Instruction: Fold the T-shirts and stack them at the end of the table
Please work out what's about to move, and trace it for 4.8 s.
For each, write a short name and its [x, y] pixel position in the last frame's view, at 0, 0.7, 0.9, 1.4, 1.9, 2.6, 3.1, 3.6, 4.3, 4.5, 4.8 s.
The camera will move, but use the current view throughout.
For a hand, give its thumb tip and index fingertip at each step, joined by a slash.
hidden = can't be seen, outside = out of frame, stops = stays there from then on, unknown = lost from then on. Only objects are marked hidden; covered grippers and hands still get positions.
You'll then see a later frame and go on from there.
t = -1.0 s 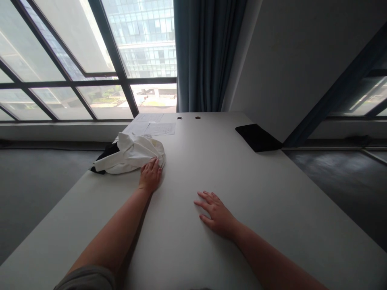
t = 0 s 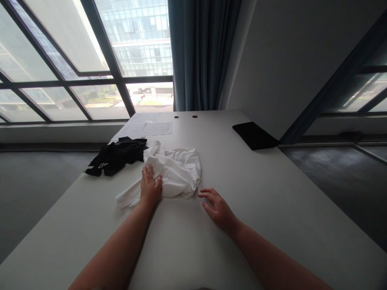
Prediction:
white T-shirt: [168, 174] [204, 194] [200, 194] [190, 187] [187, 184] [190, 187] [190, 200] [193, 216] [197, 222] stops
left hand: [161, 178]/[154, 166] [194, 198]/[197, 189] [185, 190]/[185, 189] [159, 179]/[158, 180] [140, 175]/[139, 171] [168, 178]/[172, 178] [168, 185]/[163, 193] [169, 224]/[160, 238] [188, 183]/[189, 179] [187, 184]/[190, 183] [190, 183]/[192, 184]
right hand: [205, 204]/[198, 198] [218, 186]/[214, 178] [215, 188]/[211, 181] [217, 192]/[212, 182] [223, 186]/[222, 180] [222, 182]/[222, 187] [227, 186]/[228, 188] [221, 190]/[221, 178] [219, 189]/[217, 178] stops

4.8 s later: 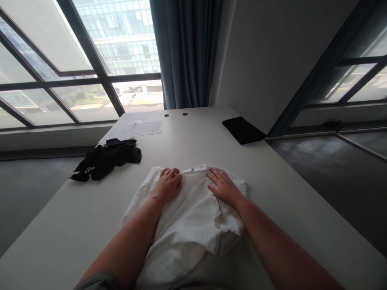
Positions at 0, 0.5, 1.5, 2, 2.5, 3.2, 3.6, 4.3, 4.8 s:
white T-shirt: [189, 221] [188, 223] [187, 218] [189, 218] [188, 218] [187, 204] [190, 197] [190, 191] [192, 191]
left hand: [179, 182]/[181, 182] [181, 194]/[181, 188] [170, 177]/[173, 174] [180, 186]/[177, 174] [180, 181]/[178, 171] [179, 169]/[173, 159] [180, 163]/[177, 155] [180, 157]/[175, 150] [178, 158]/[174, 151]
right hand: [209, 186]/[207, 175] [208, 186]/[206, 176] [208, 187]/[205, 176] [209, 185]/[207, 175] [207, 184]/[204, 173] [202, 168]/[199, 160] [202, 159]/[199, 153] [204, 162]/[203, 155] [227, 166]/[224, 166]

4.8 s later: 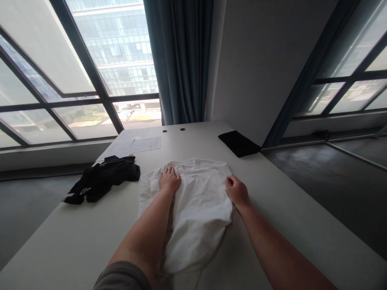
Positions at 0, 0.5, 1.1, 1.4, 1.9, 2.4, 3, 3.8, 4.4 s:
white T-shirt: [193, 209] [198, 207] [198, 207] [199, 210] stops
left hand: [178, 174]/[174, 167] [178, 175]/[174, 168] [178, 174]/[173, 167] [181, 179]/[176, 170] [151, 203]/[149, 192] [144, 203]/[135, 195] [131, 201]/[131, 190] [148, 205]/[139, 197] [152, 194]/[147, 186]
right hand: [228, 181]/[224, 180] [268, 183]/[267, 179] [225, 184]/[226, 175] [231, 181]/[235, 173] [243, 179]/[248, 171] [244, 178]/[248, 172] [248, 178]/[249, 171] [249, 178]/[249, 171] [245, 177]/[248, 170]

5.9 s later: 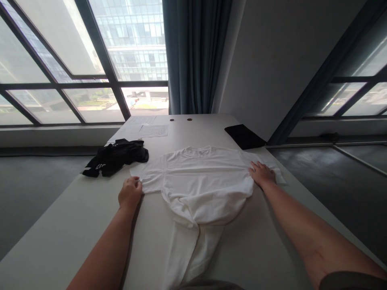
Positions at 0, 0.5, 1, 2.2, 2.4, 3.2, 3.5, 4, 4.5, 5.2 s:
left hand: [139, 183]/[138, 179] [142, 182]/[138, 178] [142, 182]/[137, 173] [146, 179]/[142, 170] [151, 177]/[147, 166] [183, 175]/[180, 166] [177, 172]/[171, 164] [173, 161]/[167, 156] [171, 160]/[165, 155] [160, 173]/[157, 165]
right hand: [250, 167]/[252, 162] [251, 168]/[252, 163] [252, 168]/[252, 163] [252, 169]/[252, 163] [252, 168]/[252, 163] [252, 169]/[252, 164] [252, 169]/[252, 163] [252, 169]/[252, 163] [260, 173]/[260, 167] [268, 172]/[271, 170]

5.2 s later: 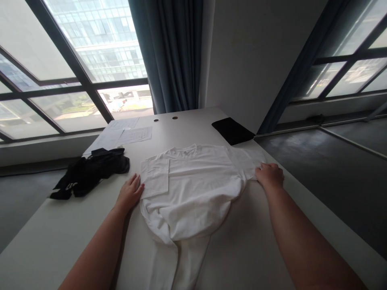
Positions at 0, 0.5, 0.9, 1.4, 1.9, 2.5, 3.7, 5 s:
white T-shirt: [189, 199] [190, 198] [190, 198] [189, 197] [190, 198] [190, 198] [188, 194] [178, 197]
left hand: [142, 184]/[139, 175] [143, 197]/[140, 184] [143, 195]/[141, 182] [150, 192]/[150, 180] [151, 192]/[150, 180] [150, 192]/[150, 180] [153, 163]/[151, 157] [143, 233]/[144, 216]
right hand: [258, 168]/[260, 164] [262, 168]/[266, 168] [245, 167]/[248, 159] [230, 171]/[232, 164] [160, 171]/[162, 161] [156, 162]/[160, 154] [200, 152]/[203, 147] [223, 200]/[219, 188]

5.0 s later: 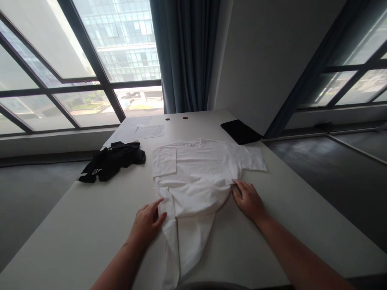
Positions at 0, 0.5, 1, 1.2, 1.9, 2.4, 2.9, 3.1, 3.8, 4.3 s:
white T-shirt: [193, 185] [192, 190] [196, 196] [197, 198] [198, 198] [198, 197] [201, 194] [199, 192] [192, 192] [195, 197]
left hand: [163, 212]/[163, 200] [154, 220]/[155, 216] [141, 220]/[143, 216] [138, 223]/[140, 222] [164, 198]/[161, 186] [167, 183]/[162, 173] [174, 170]/[171, 162] [171, 169]/[169, 161] [206, 253]/[204, 239] [201, 251]/[208, 244]
right hand: [234, 190]/[230, 180] [235, 190]/[232, 185] [271, 198]/[267, 200] [271, 197]/[267, 199] [253, 212]/[249, 213] [254, 195]/[249, 191] [245, 173]/[244, 166] [244, 172]/[242, 165] [256, 209]/[251, 194] [261, 193]/[258, 180]

